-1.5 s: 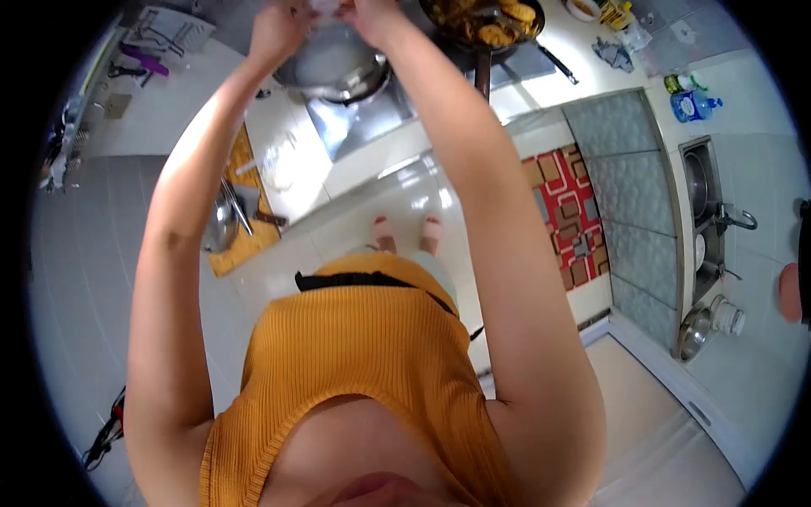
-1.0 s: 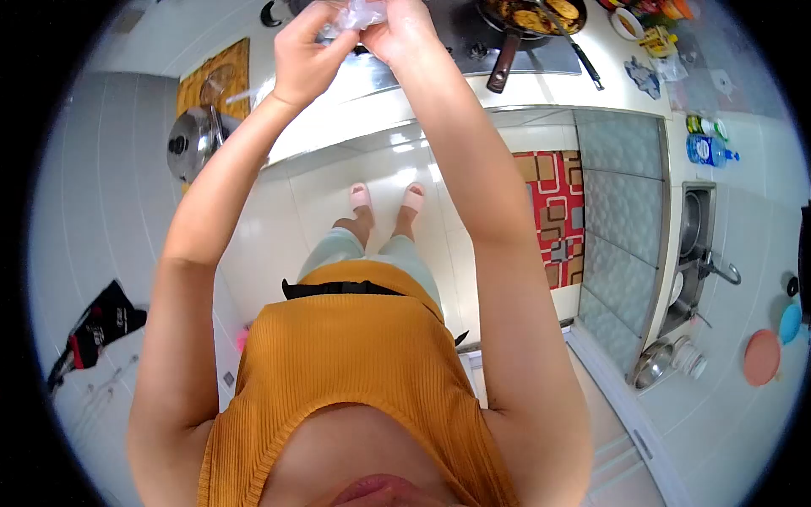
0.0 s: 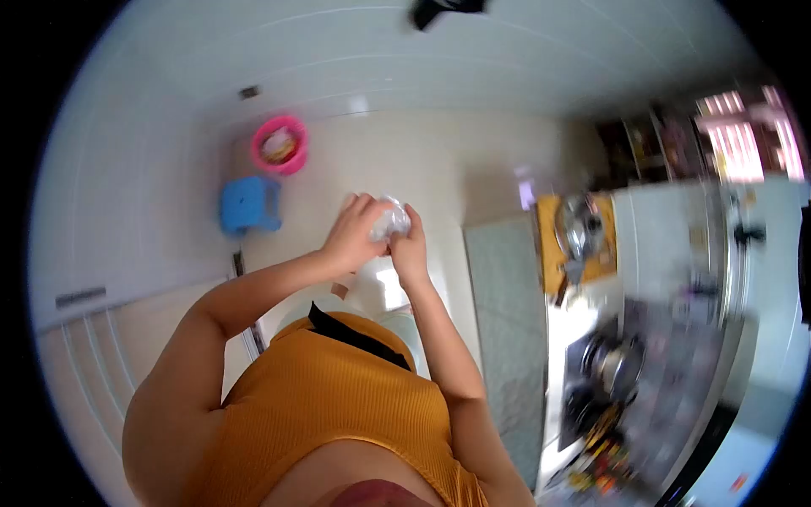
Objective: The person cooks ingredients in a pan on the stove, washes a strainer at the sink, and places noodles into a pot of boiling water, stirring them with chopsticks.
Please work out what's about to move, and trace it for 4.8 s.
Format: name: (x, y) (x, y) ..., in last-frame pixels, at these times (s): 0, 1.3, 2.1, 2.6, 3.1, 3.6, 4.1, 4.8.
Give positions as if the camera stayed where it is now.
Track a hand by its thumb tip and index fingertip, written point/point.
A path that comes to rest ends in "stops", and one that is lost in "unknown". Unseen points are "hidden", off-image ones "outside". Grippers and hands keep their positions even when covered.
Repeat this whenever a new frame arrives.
pair of black chopsticks: hidden hidden (757, 248) (774, 249) (636, 369) (627, 383) (623, 377) (621, 361)
left hand: (387, 227)/(383, 220) (579, 235)/(574, 227) (763, 252)/(766, 248) (788, 245)/(788, 244) (649, 319)/(646, 317) (602, 382)/(598, 382) (592, 383)/(589, 382) (595, 382)/(592, 381)
right hand: (393, 232)/(401, 208) (501, 345)/(494, 340) (578, 384)/(571, 380) (584, 380)/(577, 374) (642, 388)/(647, 376) (634, 382)/(627, 383) (630, 374)/(627, 374) (631, 360)/(629, 358)

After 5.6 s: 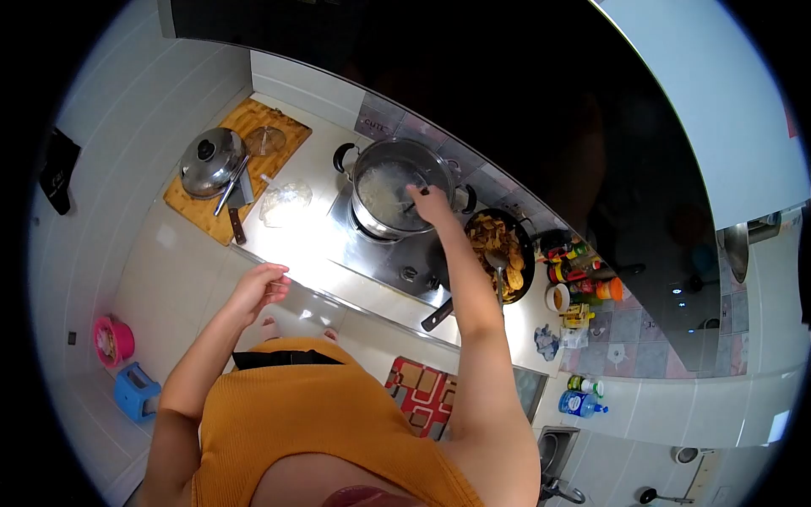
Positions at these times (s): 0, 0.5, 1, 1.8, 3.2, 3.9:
pair of black chopsticks: (417, 199) (392, 191) (407, 192) (404, 187) (400, 183) (385, 179)
right hand: (411, 186)/(417, 193) (395, 181)/(396, 188) (412, 180)/(415, 184) (406, 177)/(407, 180) (402, 171)/(407, 173) (387, 166)/(387, 170)

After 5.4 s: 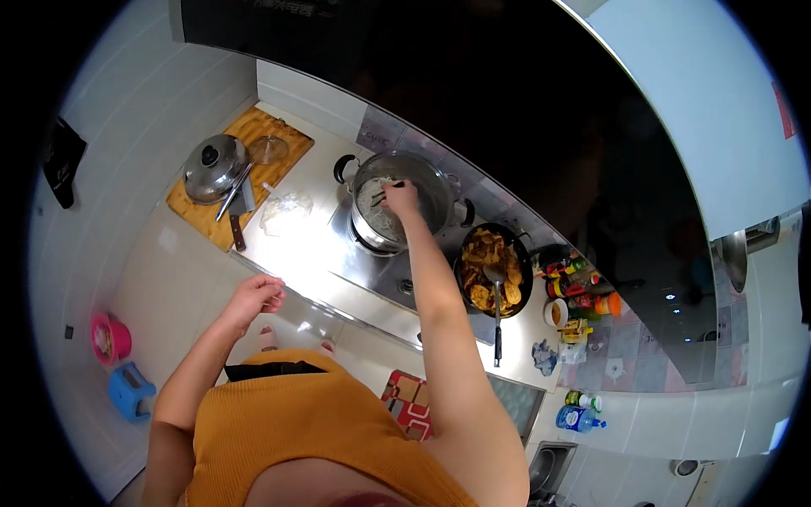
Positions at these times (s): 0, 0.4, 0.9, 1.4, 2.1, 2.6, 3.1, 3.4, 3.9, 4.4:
pair of black chopsticks: (385, 193) (387, 197) (419, 219) (391, 188) (413, 209) (405, 203) (407, 193) (393, 189) (416, 212) (388, 198)
left hand: (277, 288)/(283, 287) (282, 278)/(288, 279) (280, 289)/(286, 289) (260, 290)/(266, 289) (273, 278)/(279, 278) (270, 276)/(276, 277) (276, 276)/(282, 277) (264, 282)/(271, 283) (272, 281)/(278, 282) (264, 280)/(270, 280)
right hand: (389, 179)/(389, 184) (392, 180)/(399, 183) (416, 209)/(422, 204) (394, 177)/(394, 179) (416, 190)/(417, 192) (401, 189)/(401, 195) (407, 184)/(405, 187) (396, 178)/(395, 180) (418, 199)/(417, 204) (388, 189)/(385, 191)

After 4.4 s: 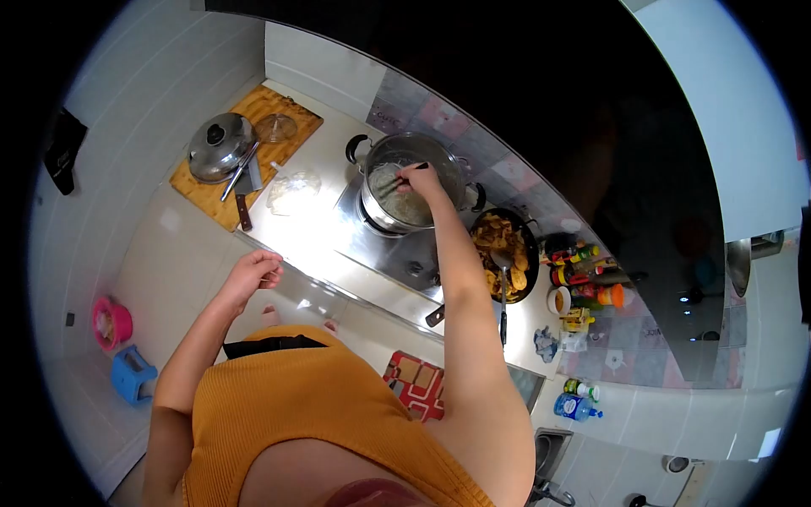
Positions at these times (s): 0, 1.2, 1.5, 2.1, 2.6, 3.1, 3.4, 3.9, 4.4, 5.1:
pair of black chopsticks: (400, 180) hidden hidden (426, 194) (411, 179) (399, 171) (438, 193) (407, 161) (416, 194) (419, 166)
left hand: (275, 261)/(281, 262) (280, 263)/(286, 263) (279, 264)/(286, 265) (280, 266)/(286, 266) (275, 265)/(281, 265) (278, 261)/(285, 261) (282, 258)/(288, 259) (266, 262)/(272, 262) (273, 258)/(280, 258) (251, 261)/(257, 260)
right hand: (401, 171)/(397, 172) (431, 174)/(432, 165) (416, 174)/(419, 171) (430, 182)/(431, 190) (417, 169)/(414, 170) (405, 159)/(403, 162) (440, 177)/(444, 178) (424, 148)/(418, 154) (426, 176)/(420, 183) (439, 157)/(423, 162)

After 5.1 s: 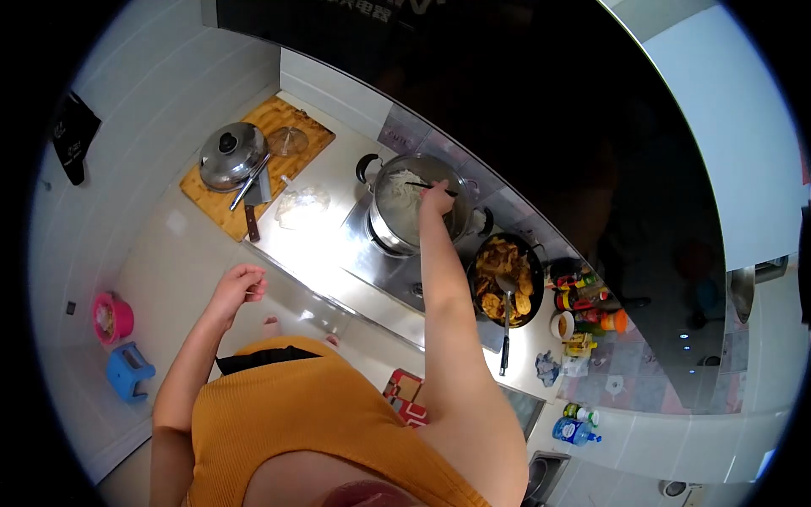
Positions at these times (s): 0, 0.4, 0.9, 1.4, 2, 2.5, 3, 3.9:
pair of black chopsticks: (428, 188) (437, 191) (432, 218) (426, 188) (434, 217) (418, 201) (358, 259) (255, 220)
clear plastic bag of noodles: (303, 207) (303, 207) (303, 207) (303, 207) (303, 207) (303, 207) (313, 196) (185, 362)
left hand: (257, 275)/(264, 275) (278, 273)/(284, 274) (272, 274)/(278, 274) (259, 279)/(266, 278) (274, 279)/(280, 281) (286, 274)/(287, 267) (307, 184)/(309, 189) (174, 381)/(184, 384)
right hand: (448, 180)/(432, 184) (465, 196)/(449, 192) (437, 201)/(441, 203) (447, 184)/(431, 186) (435, 198)/(439, 206) (429, 185)/(428, 195) (354, 277)/(352, 260) (265, 274)/(246, 254)

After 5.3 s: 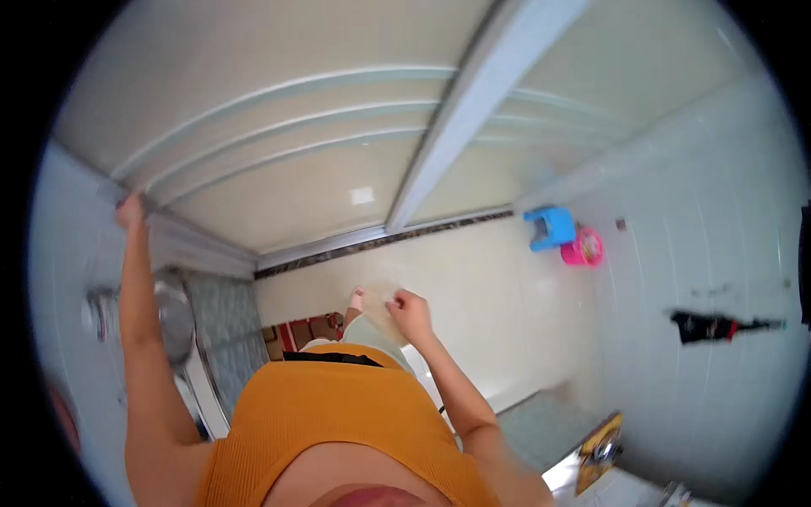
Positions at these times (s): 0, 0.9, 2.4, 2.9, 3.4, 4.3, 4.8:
clear plastic bag of noodles: (384, 304) (374, 288) (341, 146) (368, 63) (405, 64) (501, 92) (504, 83)
frosted glass sliding door: (291, 139) (300, 134) (553, 86) (566, 137) stops
beige refrigerator door: hidden hidden hidden (567, 64) (567, 64) (550, 118) (523, 105)
left hand: (137, 187)/(135, 196) (157, 180)/(159, 181) (418, 80)/(425, 80) (411, 43)/(448, 48) (439, 55)/(456, 65) (539, 71)/(539, 71) (521, 71)/(520, 71)
right hand: (388, 303)/(395, 303) (383, 290)/(384, 292) (349, 139)/(354, 141) (364, 72)/(375, 75) (409, 74)/(416, 79) (494, 87)/(501, 91) (499, 85)/(511, 94)

